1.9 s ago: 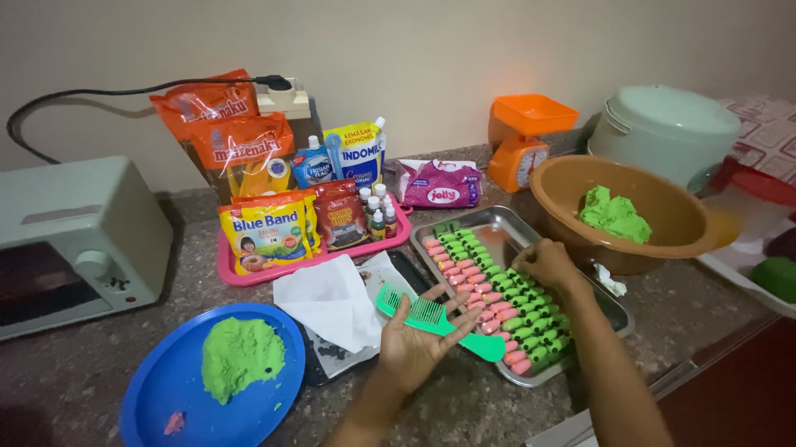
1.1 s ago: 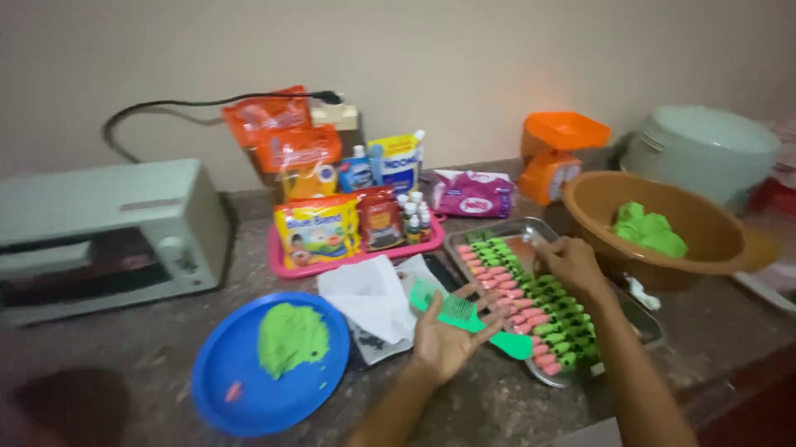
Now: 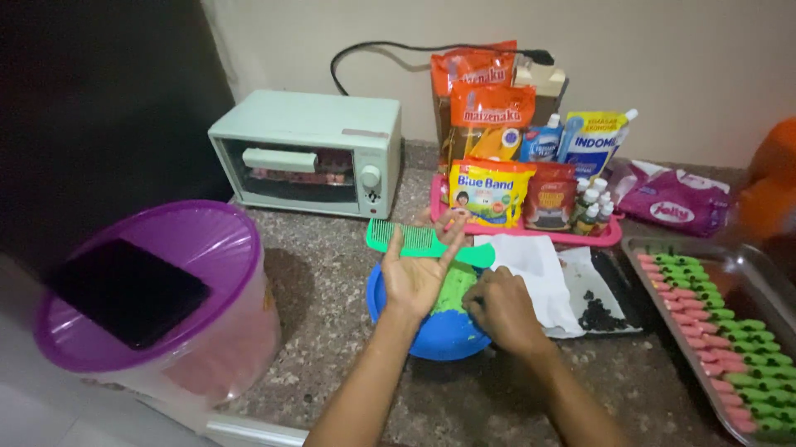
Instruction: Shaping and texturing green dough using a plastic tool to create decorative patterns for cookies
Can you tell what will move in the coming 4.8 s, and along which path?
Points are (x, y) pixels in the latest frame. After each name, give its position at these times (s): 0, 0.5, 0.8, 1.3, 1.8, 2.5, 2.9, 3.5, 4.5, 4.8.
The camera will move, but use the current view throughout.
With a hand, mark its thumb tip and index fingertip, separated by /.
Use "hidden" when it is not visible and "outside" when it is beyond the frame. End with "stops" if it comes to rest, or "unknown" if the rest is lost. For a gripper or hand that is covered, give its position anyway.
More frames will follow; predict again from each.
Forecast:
green plastic comb: (429, 245) (426, 245) (426, 246) (428, 248) (424, 247) (423, 248) (425, 248) (423, 248) (438, 264) (401, 247)
small piece of green dough: hidden hidden hidden hidden hidden hidden hidden (470, 312) (435, 283) (393, 267)
left hand: (397, 225)/(427, 209) (396, 227)/(424, 211) (395, 226)/(424, 209) (398, 228)/(427, 212) (392, 227)/(422, 211) (388, 233)/(416, 214) (390, 235)/(417, 216) (389, 232)/(415, 215) (428, 242)/(440, 236) (380, 230)/(390, 220)
right hand: (468, 305)/(468, 306) (467, 307)/(473, 305) (467, 308)/(476, 301) (590, 298)/(589, 298) (577, 279)/(567, 268) (483, 298)/(471, 275) (484, 302)/(467, 285) (478, 305)/(465, 314) (446, 301)/(432, 294) (461, 313)/(442, 281)

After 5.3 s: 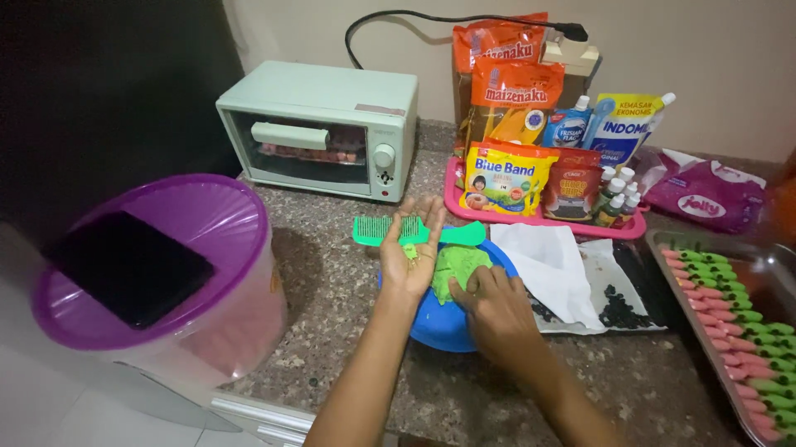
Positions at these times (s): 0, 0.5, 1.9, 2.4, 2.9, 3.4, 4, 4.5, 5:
green plastic comb: (418, 232) (418, 231) (439, 237) (434, 234) (436, 236) (436, 236) (458, 248) stops
small piece of green dough: (409, 252) (408, 251) (433, 258) (429, 256) (430, 257) (429, 257) (453, 269) stops
left hand: (397, 214)/(410, 202) (397, 213)/(409, 202) (426, 216)/(438, 204) (423, 216)/(433, 203) (423, 218)/(432, 206) (419, 216)/(431, 205) (461, 230)/(468, 220) (462, 230)/(476, 219) (432, 222)/(485, 219)
right hand: (469, 305)/(451, 283) (469, 309)/(457, 309) (473, 325)/(473, 305) (463, 295)/(458, 286) (456, 292)/(462, 301) (475, 306)/(470, 298) (462, 290)/(449, 271) (463, 285)/(458, 262) (452, 272)/(450, 264)

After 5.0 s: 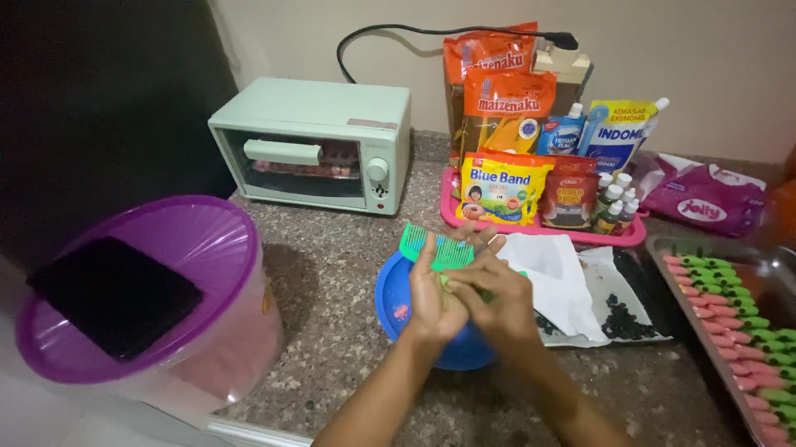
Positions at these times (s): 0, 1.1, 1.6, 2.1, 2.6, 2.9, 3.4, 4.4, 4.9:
green plastic comb: (458, 257) (459, 259) (456, 258) (456, 256) (482, 269) (487, 263) (498, 299) (486, 288) (477, 292)
left hand: (424, 230)/(477, 226) (432, 232)/(472, 229) (426, 234)/(464, 227) (427, 232)/(469, 227) (451, 229)/(492, 220) (427, 230)/(475, 209) (437, 251)/(490, 231) (428, 271)/(465, 240) (413, 265)/(442, 231)
right hand: (444, 282)/(442, 273) (450, 290)/(443, 277) (455, 291)/(445, 278) (457, 290)/(450, 276) (459, 237)/(449, 195) (423, 247)/(428, 199) (457, 262)/(462, 211) (426, 299)/(431, 252) (437, 262)/(442, 221)

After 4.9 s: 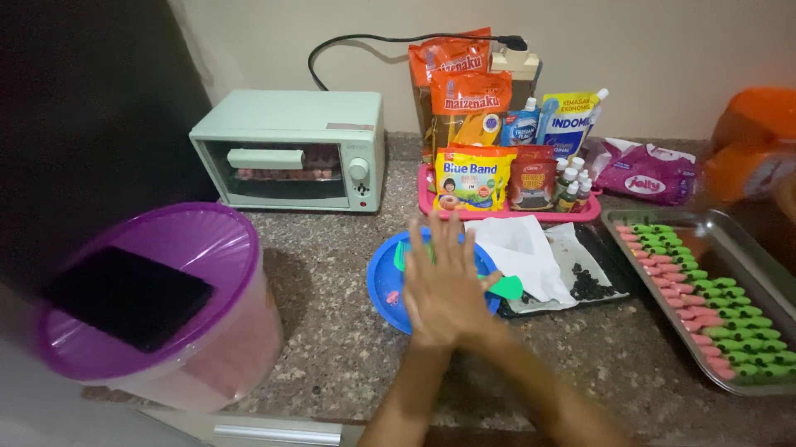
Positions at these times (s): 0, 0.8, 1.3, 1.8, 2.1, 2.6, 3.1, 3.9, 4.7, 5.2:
small piece of green dough: hidden (442, 298) (450, 296) (442, 296) (446, 298) (446, 302) (442, 281) hidden (431, 258) (432, 259)
left hand: (400, 254)/(423, 223) (401, 253)/(444, 237) (410, 252)/(452, 231) (401, 252)/(443, 228) (403, 254)/(446, 235) (406, 256)/(449, 237) (410, 254)/(455, 235) (421, 244)/(466, 227) (410, 249)/(433, 227) (414, 246)/(439, 227)
right hand: (421, 251)/(422, 215) (447, 282)/(443, 249) (453, 301)/(444, 293) (446, 298)/(444, 281) (437, 225)/(442, 206) (440, 232)/(446, 223) (440, 288)/(436, 274) (441, 208)/(441, 195) (452, 285)/(463, 253) (433, 264)/(427, 254)

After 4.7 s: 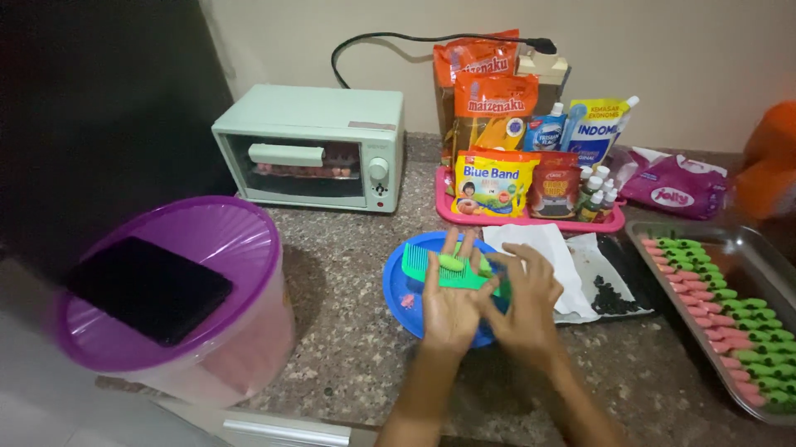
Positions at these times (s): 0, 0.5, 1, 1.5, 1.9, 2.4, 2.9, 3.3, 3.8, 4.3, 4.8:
small piece of green dough: (451, 262) (454, 263) (461, 264) (468, 266) (473, 266) (470, 268) (470, 270) (470, 272) (454, 266) (449, 267) (471, 272)
left hand: (431, 252)/(455, 230) (435, 249)/(461, 231) (442, 250)/(474, 235) (448, 246)/(489, 233) (455, 249)/(486, 235) (454, 256)/(482, 240) (455, 258)/(482, 244) (448, 256)/(479, 242) (433, 256)/(463, 234) (427, 254)/(459, 233) (453, 257)/(485, 241)
right hand: (474, 291)/(486, 259) (455, 269)/(450, 258) (459, 233)/(451, 220) (465, 207)/(463, 208) (492, 209)/(472, 208) (477, 279)/(477, 266) (473, 283)/(479, 264) (479, 281)/(480, 263) (478, 291)/(464, 270) (482, 280)/(488, 256) (480, 281)/(486, 278)

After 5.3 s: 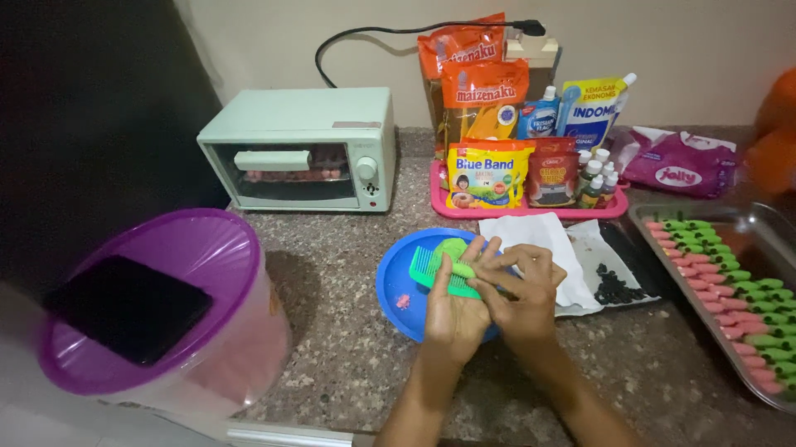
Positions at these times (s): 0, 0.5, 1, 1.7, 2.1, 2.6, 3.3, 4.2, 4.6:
green plastic comb: (465, 284) (469, 285) (481, 290) (508, 290) (572, 286) (564, 301) stops
small piece of green dough: (463, 269) (468, 271) (478, 271) (492, 272) (561, 262) (556, 279) stops
left hand: (446, 254)/(480, 238) (453, 255)/(486, 241) (459, 254)/(489, 243) (480, 254)/(518, 246) (553, 241)/(593, 250) (548, 256)/(588, 271) (547, 260)/(585, 278) (552, 259)/(591, 274) (552, 258)/(593, 266)
right hand: (469, 278)/(473, 270) (467, 278)/(472, 267) (464, 279)/(470, 270) (623, 262)/(603, 261) (634, 272)/(622, 273) (628, 265)/(608, 276) (621, 260)/(605, 261) (596, 253)/(589, 254) (569, 263)/(570, 267)

